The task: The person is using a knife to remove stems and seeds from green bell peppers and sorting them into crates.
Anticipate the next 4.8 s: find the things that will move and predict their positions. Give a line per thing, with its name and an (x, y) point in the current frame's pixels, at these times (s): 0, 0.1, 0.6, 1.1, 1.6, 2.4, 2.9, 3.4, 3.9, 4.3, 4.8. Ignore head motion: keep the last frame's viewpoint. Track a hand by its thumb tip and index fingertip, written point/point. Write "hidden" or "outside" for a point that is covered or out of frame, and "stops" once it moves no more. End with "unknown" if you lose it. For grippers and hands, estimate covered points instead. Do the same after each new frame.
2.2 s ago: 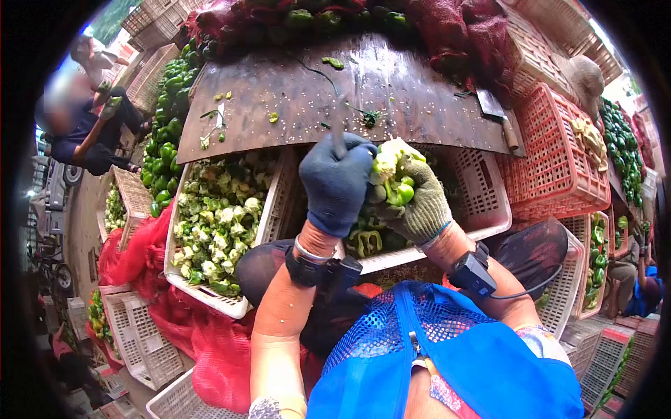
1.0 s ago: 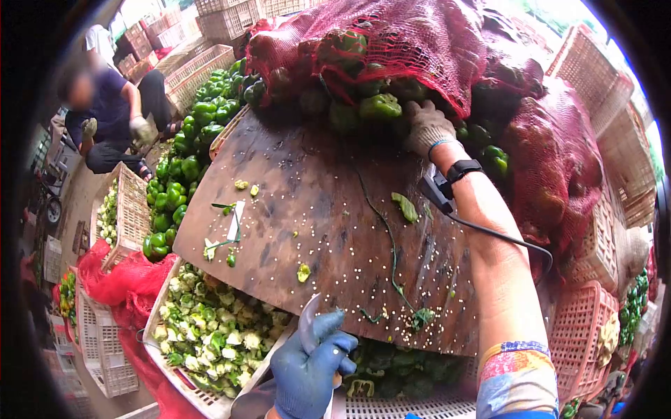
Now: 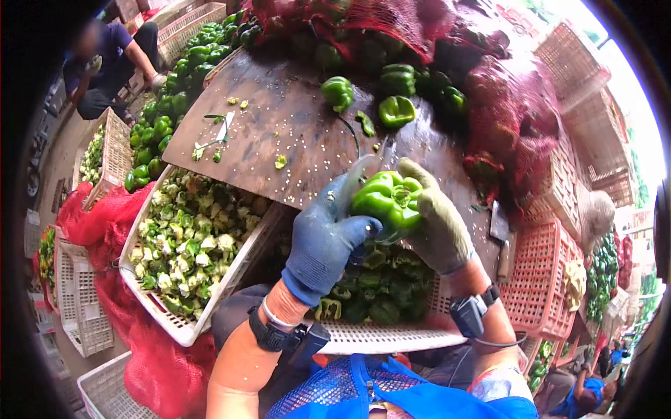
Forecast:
curved knife: (351, 183) (361, 210) (406, 308) (412, 311) (417, 314) (396, 303) (398, 313) (331, 247) (347, 236) (162, 210) (255, 184)
large green bell pepper: (388, 204) (405, 226) (458, 316) (432, 351) (422, 342) (421, 314) (394, 305) (354, 277) (373, 313) hidden hidden
round green bell pepper: (337, 93) (337, 93) (337, 93) (337, 93) (337, 93) (337, 93) (337, 93) (337, 93) (337, 93) (337, 93) (319, 116)
left hand: (374, 225)/(363, 173) (383, 253)/(378, 203) (391, 331)/(406, 293) (417, 374)/(422, 332) (400, 334)/(404, 317) (409, 327)/(408, 293) (383, 315)/(376, 306) (349, 276)/(349, 263) (351, 259)/(344, 246) (194, 224)/(186, 191) (278, 203)/(273, 179)
right hand: (399, 214)/(401, 167) (396, 256)/(431, 187) (437, 346)/(505, 273) (427, 379)/(444, 305) (435, 368)/(431, 320) (421, 334)/(418, 298) (379, 325)/(375, 300) (393, 299)/(399, 263) (387, 286)/(383, 269) (373, 187)/(389, 153) (313, 118)/(310, 101)

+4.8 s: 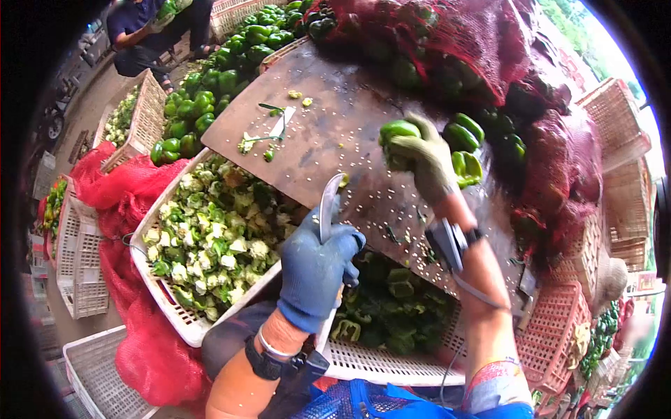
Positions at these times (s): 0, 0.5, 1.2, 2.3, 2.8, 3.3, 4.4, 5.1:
curved knife: (327, 209) (436, 337) (453, 376) (433, 364) (452, 363) (450, 350) (387, 233) (480, 360)
round green bell pepper: (399, 142) (449, 359) (458, 382) (433, 369) (450, 372) (453, 362) hidden hidden
dented light green bell pepper: (465, 169) (465, 169) (465, 169) (465, 169) (465, 169) (465, 169) (457, 168) (482, 373)
left hand: (355, 240)/(346, 207) (443, 370)/(449, 334) (453, 399)/(462, 379) (413, 377)/(443, 350) (428, 387)/(449, 366) (445, 380)/(452, 360) (408, 258)/(401, 238) (459, 390)/(479, 352)
right hand: (397, 145)/(393, 123) (439, 383)/(481, 327) (472, 380)/(475, 360) (428, 389)/(427, 374) (435, 394)/(437, 375) (452, 379)/(451, 359) (462, 171)/(468, 162) (469, 383)/(502, 352)

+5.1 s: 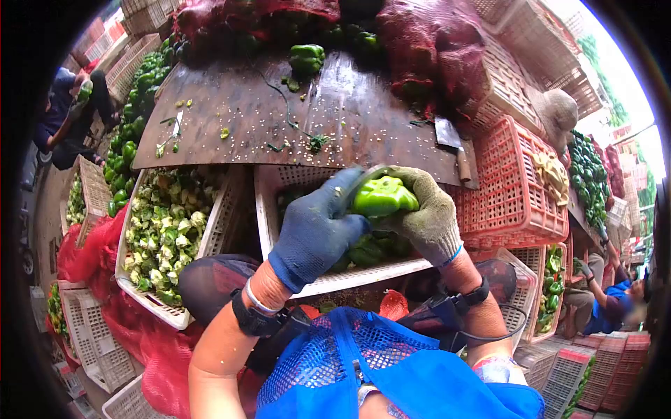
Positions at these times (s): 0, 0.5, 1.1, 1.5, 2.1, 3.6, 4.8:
curved knife: (362, 181) (344, 236) (355, 222) (392, 232) (372, 258) (240, 128) (343, 226)
dented light green bell pepper: (383, 198) (425, 207) (420, 271) (396, 261) (387, 285) hidden hidden
long ribbed green bell pepper: (306, 59) (306, 59) (306, 59) (306, 59) (306, 59) (323, 101) (397, 191)
left hand: (362, 223)/(357, 176) (350, 254)/(344, 213) (362, 257)/(356, 218) (392, 264)/(389, 243) (384, 291)/(379, 270) (255, 131)/(256, 128) (343, 261)/(337, 215)
right hand: (378, 216)/(393, 170) (417, 220)/(438, 183) (423, 275)/(387, 243) (411, 274)/(386, 247) (396, 287)/(374, 251) (316, 105)/(329, 81) (399, 221)/(422, 163)

